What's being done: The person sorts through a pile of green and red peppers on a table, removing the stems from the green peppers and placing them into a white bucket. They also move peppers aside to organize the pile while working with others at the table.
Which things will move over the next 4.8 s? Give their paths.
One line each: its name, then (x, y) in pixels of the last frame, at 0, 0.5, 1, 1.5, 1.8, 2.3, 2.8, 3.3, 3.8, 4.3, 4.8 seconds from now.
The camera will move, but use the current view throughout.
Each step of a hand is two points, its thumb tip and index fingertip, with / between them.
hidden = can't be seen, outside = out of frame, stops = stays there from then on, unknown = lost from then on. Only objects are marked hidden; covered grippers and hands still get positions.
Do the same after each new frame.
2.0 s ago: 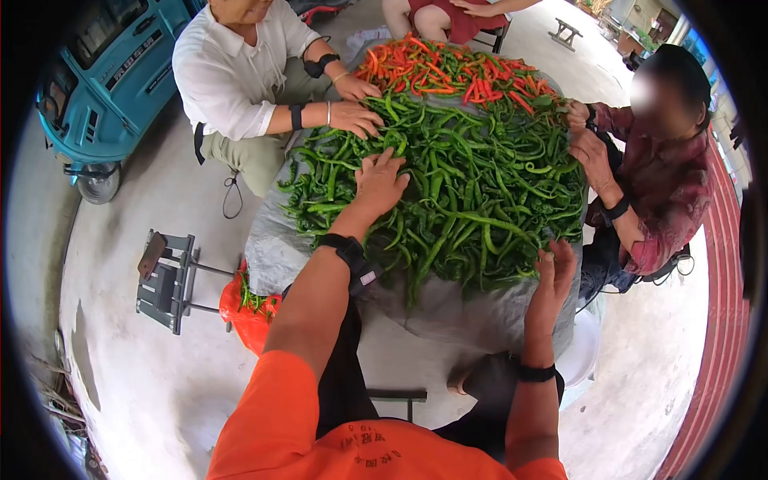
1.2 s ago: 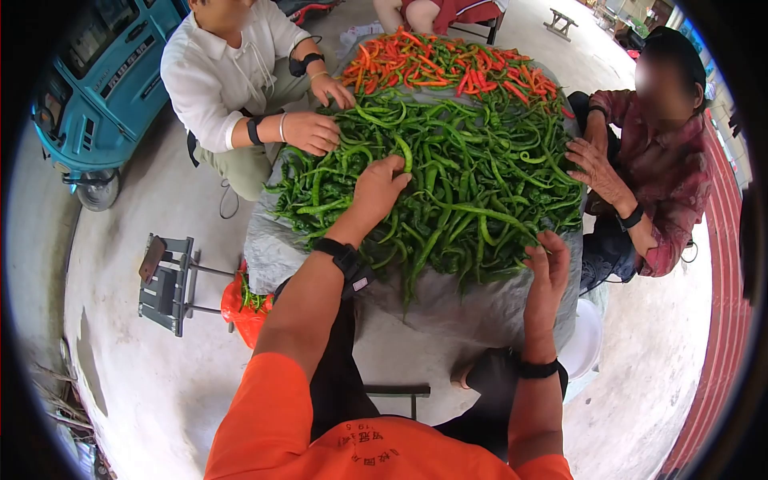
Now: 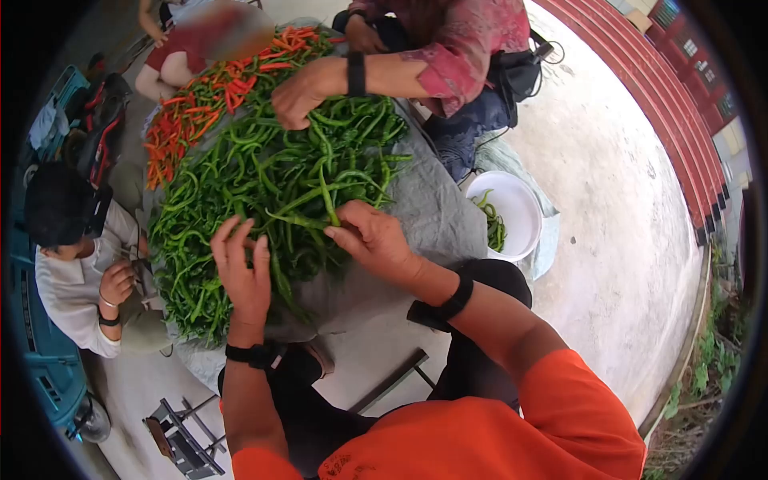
curved green pepper: (328, 199) (498, 147) hidden hidden hidden hidden hidden hidden hidden hidden hidden
long straight green pepper: hidden (280, 277) (280, 277) (280, 277) (280, 277) (280, 277) (280, 277) (280, 277) (283, 279) (355, 273) (380, 282)
left hand: (260, 239)/(251, 222) (228, 239)/(226, 233) (209, 249)/(205, 242) (281, 300)/(257, 237) (256, 274)/(246, 250) (214, 239)/(198, 230) (195, 242)/(176, 232) (301, 312)/(285, 325) (311, 310)/(302, 323) (385, 306)/(369, 320) (385, 326)/(409, 311)
right hand: (334, 233)/(343, 222) (492, 153)/(492, 152) (521, 171)/(514, 170) (475, 168)/(469, 162) (466, 173)/(461, 167) (468, 172)/(460, 168) (459, 171)/(451, 168) (450, 173)/(440, 169) (412, 221)/(399, 214) (377, 289)/(355, 287) (407, 280)/(376, 283)

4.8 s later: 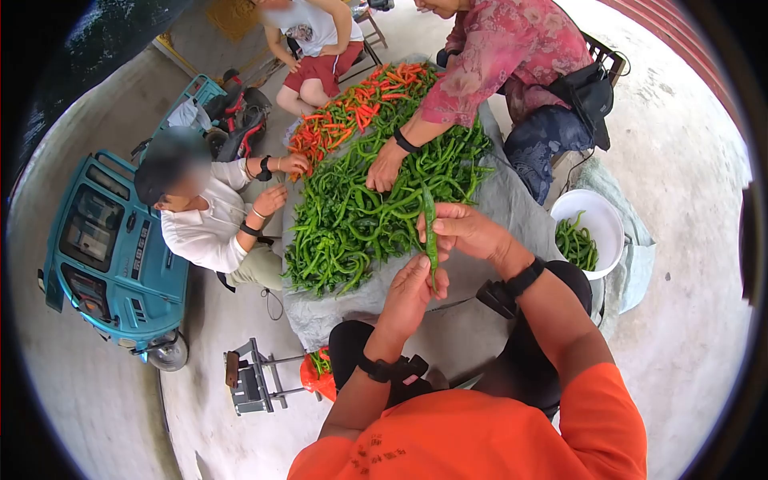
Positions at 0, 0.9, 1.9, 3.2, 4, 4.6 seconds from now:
long straight green pepper: (430, 235) (539, 183) hidden hidden hidden hidden
left hand: (421, 258)/(444, 257) (401, 285)/(397, 277) (352, 273)/(342, 268) (324, 234)/(317, 225) (364, 276)/(359, 274) (359, 245)/(355, 240)
right hand: (435, 223)/(418, 226) (559, 168)/(540, 174) (536, 168)/(528, 168) (540, 170)/(534, 169) (524, 168)/(518, 168) (526, 169)/(521, 168)

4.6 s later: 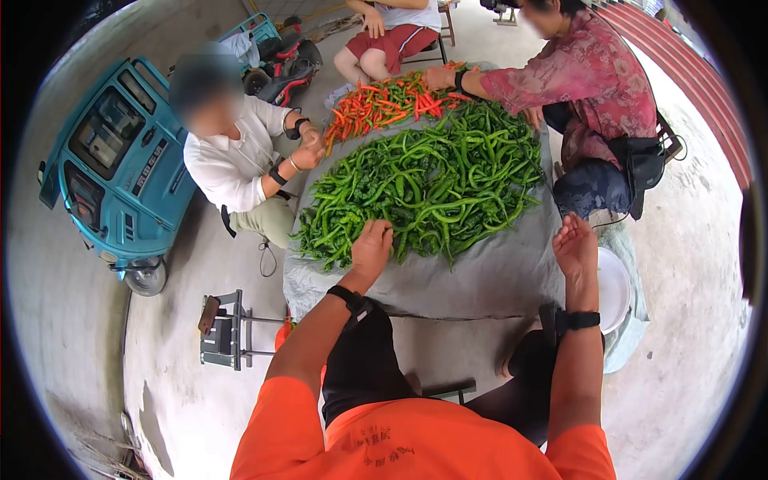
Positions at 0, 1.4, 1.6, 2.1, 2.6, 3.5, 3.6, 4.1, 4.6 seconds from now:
slender light green pepper: hidden (372, 159) (389, 163) (497, 215) (551, 213) hidden hidden hidden hidden
left hand: (392, 232)/(389, 226) (390, 166)/(383, 170) (409, 176)/(405, 179) (487, 243)/(480, 232) (465, 285)/(470, 276) (436, 317)/(439, 309) (437, 302)/(442, 291) (433, 223)/(432, 204) (392, 194)/(389, 190)
right hand: (577, 216)/(572, 213) (564, 204)/(558, 202) (548, 200)/(541, 197) (494, 230)/(489, 224) (551, 212)/(548, 217) (615, 249)/(615, 247) (608, 246)/(605, 244) (597, 240)/(593, 236) (586, 233)/(581, 228)

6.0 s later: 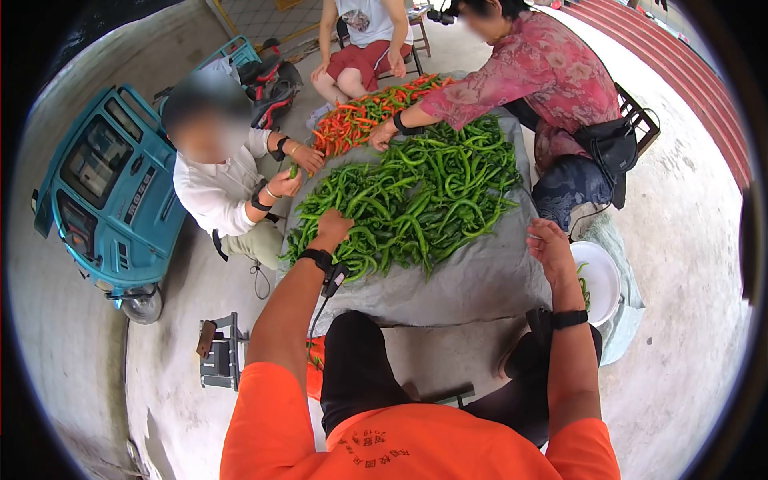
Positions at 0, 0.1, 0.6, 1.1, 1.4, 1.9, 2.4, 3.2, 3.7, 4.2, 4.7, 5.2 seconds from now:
arched green pepper: hidden hidden hidden hidden hidden (402, 190) (456, 227) (446, 225) (415, 220) stops
left hand: (354, 222)/(342, 222) (355, 221)/(348, 220) (395, 198)/(398, 189) (410, 182)/(414, 166) (397, 198)/(395, 188) (393, 204)/(387, 197) (445, 233)/(442, 228) (432, 254)/(437, 253) (407, 247)/(414, 255) (387, 293)/(386, 286) (371, 359)/(360, 321) (373, 357)/(362, 320)
right hand: (538, 226)/(535, 221) (536, 225)/(533, 221) (520, 226)/(515, 224) (509, 223)/(504, 221) (498, 228)/(494, 225) (479, 230)/(475, 226) (475, 238)/(471, 234) (470, 234)/(466, 232) (468, 239)/(463, 235) (475, 243)/(471, 239) (486, 223)/(495, 219) (434, 223)/(444, 205)

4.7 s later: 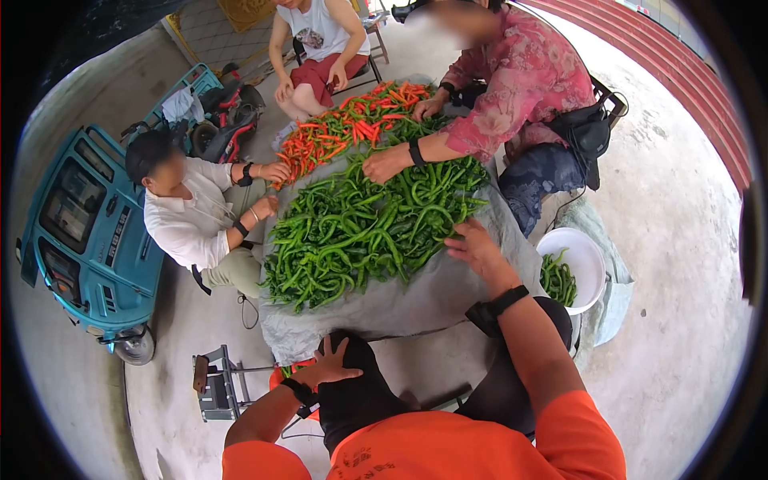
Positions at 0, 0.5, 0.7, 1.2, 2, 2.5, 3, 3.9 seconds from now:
right hand: (457, 226)/(466, 220) (404, 234)/(412, 214) (388, 238)/(379, 216) (425, 267)/(417, 266) (455, 257)/(453, 249) (434, 252)/(436, 250) (458, 248)/(457, 247) (460, 254)/(455, 253)

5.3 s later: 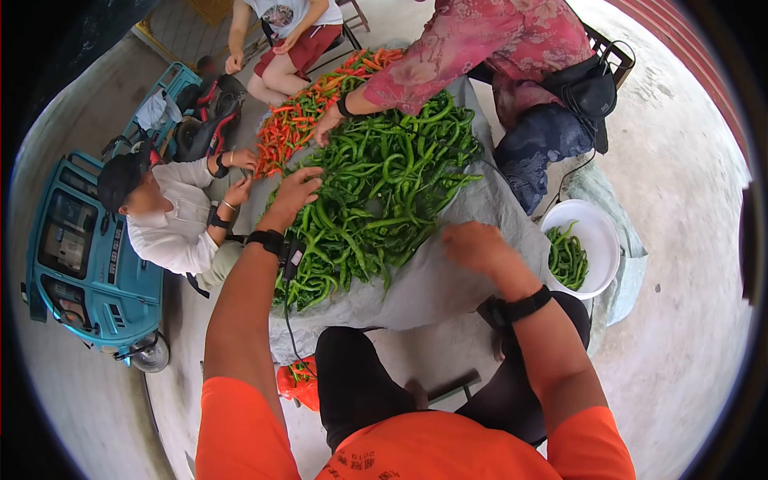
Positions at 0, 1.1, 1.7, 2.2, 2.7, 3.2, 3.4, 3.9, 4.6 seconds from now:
long thin green pepper: hidden hidden (385, 214) (428, 266) (589, 195) hidden hidden hidden hidden
left hand: (319, 180)/(321, 172) (381, 221)/(379, 214) (359, 232)/(353, 226) (415, 295)/(411, 283) (355, 368)/(341, 338) (346, 354)/(337, 332) (313, 309)/(310, 299) (322, 244)/(326, 237) (277, 232)/(276, 229)
right hand: (452, 247)/(450, 242) (448, 247)/(449, 242) (433, 240)/(433, 232) (435, 258)/(430, 259) (577, 196)/(579, 193) (535, 211)/(536, 197) (530, 213)/(531, 198) (521, 213)/(520, 199) (492, 228)/(489, 218)

